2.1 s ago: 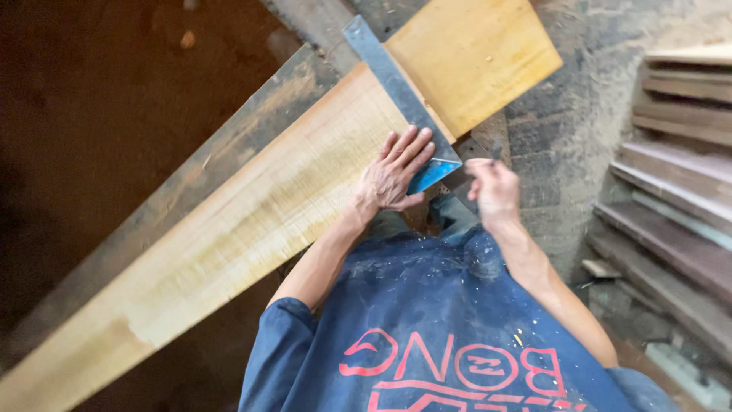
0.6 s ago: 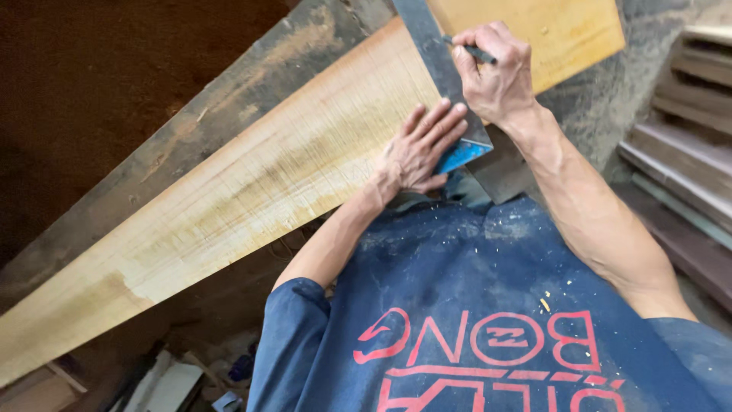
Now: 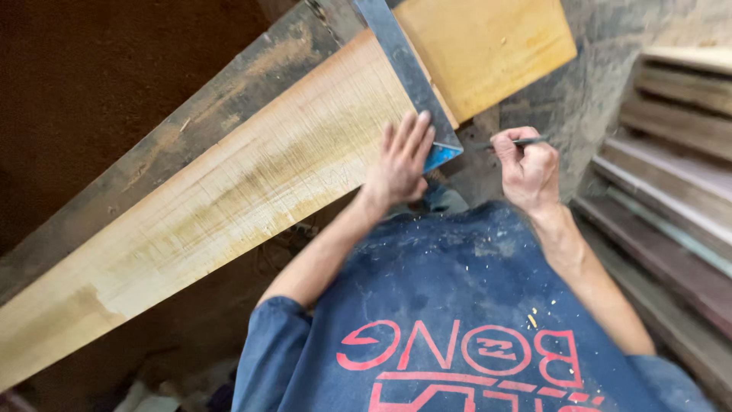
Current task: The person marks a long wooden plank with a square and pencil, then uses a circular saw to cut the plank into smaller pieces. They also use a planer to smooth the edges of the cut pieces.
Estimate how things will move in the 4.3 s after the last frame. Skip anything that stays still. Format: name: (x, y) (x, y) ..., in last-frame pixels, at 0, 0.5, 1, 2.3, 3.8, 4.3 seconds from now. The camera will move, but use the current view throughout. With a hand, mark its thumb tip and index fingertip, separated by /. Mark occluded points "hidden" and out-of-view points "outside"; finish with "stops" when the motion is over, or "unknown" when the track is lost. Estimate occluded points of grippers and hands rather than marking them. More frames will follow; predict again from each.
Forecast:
metal try square with blue handle: (416, 89) (253, 73) (233, 96) hidden hidden hidden
dark pencil: (517, 142) (329, 98) (239, 53) hidden hidden hidden
left hand: (423, 179)/(427, 128) (342, 147)/(301, 122) (301, 160)/(261, 148) (334, 209)/(331, 205) outside outside
right hand: (499, 133)/(500, 138) (315, 110)/(317, 102) (259, 80)/(264, 69) unknown

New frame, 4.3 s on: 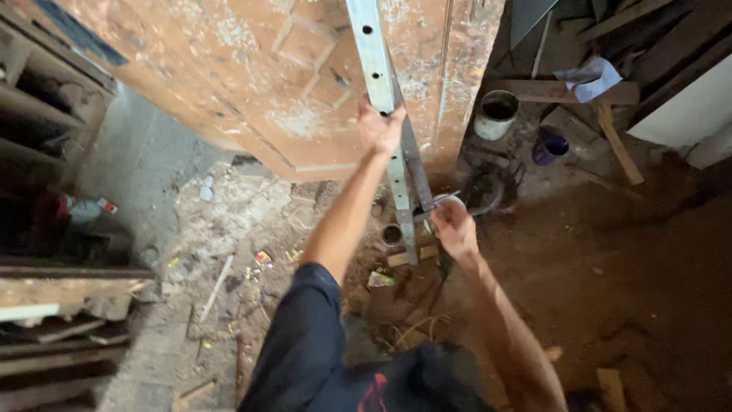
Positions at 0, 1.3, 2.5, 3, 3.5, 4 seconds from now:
light grey-green perforated bar clamp: (381, 97) (316, 226) (252, 113) (258, 120) (263, 127) (268, 134)
dark steel bar clamp: (406, 137) (436, 191) (519, 182) (464, 190) (359, 189) (334, 112)
left hand: (401, 103)/(368, 88) (345, 226)/(342, 220) (287, 135)/(278, 127) unknown
right hand: (436, 210)/(439, 200) (422, 214)/(427, 183) (441, 213)/(454, 207) (454, 197)/(468, 177) (366, 171)/(363, 143) (314, 137)/(325, 131)

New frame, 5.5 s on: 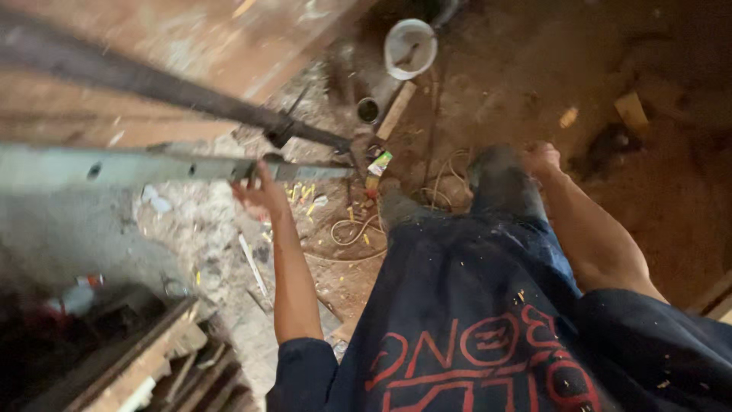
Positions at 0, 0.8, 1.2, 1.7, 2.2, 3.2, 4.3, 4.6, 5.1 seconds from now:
light grey-green perforated bar clamp: (172, 168) (234, 212) (234, 212) (234, 212) (234, 212) (234, 212) hidden hidden hidden
red and grey circular saw: outside outside outside outside outside (502, 231) outside outside outside
left hand: (261, 160)/(228, 176) (539, 28)/(524, 40) (511, 7)/(491, 12) (493, 54)/(483, 60) (507, 61)/(495, 69) (521, 239)/(485, 249) outside outside outside
right hand: (506, 173)/(524, 164) (569, 40)/(566, 39) (511, 10)/(505, 3) (469, 1)/outside outside (565, 199)/(549, 230) outside/(294, 411) outside outside

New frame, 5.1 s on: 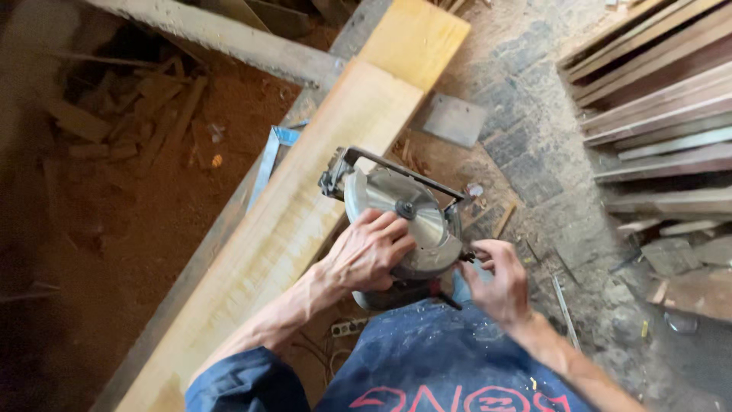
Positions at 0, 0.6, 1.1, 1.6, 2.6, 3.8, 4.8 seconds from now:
red and grey circular saw: (397, 229) (407, 76) (379, 52) (378, 70) (374, 90) (383, 83) (488, 37)
left hand: (388, 276)/(402, 250) (384, 85)/(406, 54) (327, 96)/(319, 98) (361, 96)/(355, 107) (375, 83)/(384, 93) (383, 55)/(383, 72) (448, 220)/(459, 230)
right hand: (461, 269)/(472, 252) (372, 145)/(373, 109) (355, 86)/(350, 51) (371, 91)/(359, 56) (441, 84)/(437, 99) (448, 71)/(446, 88) unknown

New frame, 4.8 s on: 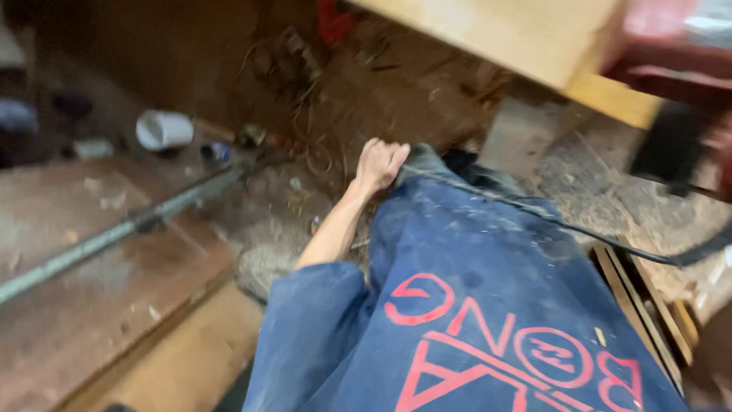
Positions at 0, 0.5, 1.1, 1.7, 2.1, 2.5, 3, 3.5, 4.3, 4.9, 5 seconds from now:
red and grey circular saw: (640, 177) (664, 262) (731, 261) (712, 150) (685, 152) (683, 147) stops
narrow wooden stick: hidden hidden (712, 94) (712, 94) (712, 94) (712, 94) (703, 85) outside (600, 13) (594, 11) (594, 11)
left hand: (403, 149)/(396, 161) (454, 223)/(449, 227) (561, 227)/(553, 225) outside (692, 135)/(683, 138) (693, 133)/(681, 137) (648, 135)/(639, 137) outside/(716, 157) (506, 104)/(503, 98) outside outside

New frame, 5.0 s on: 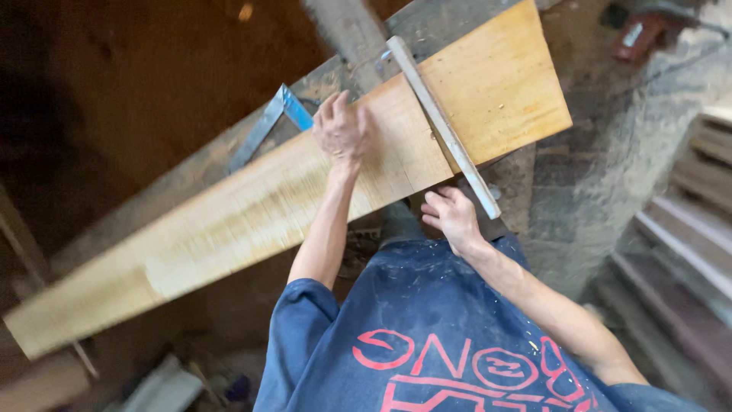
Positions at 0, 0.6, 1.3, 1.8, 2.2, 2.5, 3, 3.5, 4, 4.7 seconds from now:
long pale wooden plank: (246, 217) (293, 193) (296, 189) (296, 190) (286, 189) stops
red and grey circular saw: (652, 23) (652, 23) (652, 23) (652, 23) (652, 23) (652, 23) (652, 23) (652, 23) (671, 9) outside
narrow wooden stick: (444, 127) (444, 127) (442, 129) (419, 202) (425, 211) stops
left hand: (363, 107)/(347, 95) (366, 103)/(353, 104) (352, 85)/(348, 102) (349, 85)/(341, 89) (378, 96)/(369, 91) (541, 166)/(524, 170) (605, 182)/(589, 185) (643, 97)/(627, 102) (660, 109)/(647, 112) (567, 144)/(568, 143)
right hand: (431, 194)/(436, 187) (419, 181)/(427, 183) (472, 202)/(480, 182) (422, 215)/(430, 200) (471, 194)/(489, 182) (572, 162)/(576, 154) (657, 202)/(653, 198) (667, 69)/(673, 62) (649, 40)/(647, 30) (721, 172)/outside

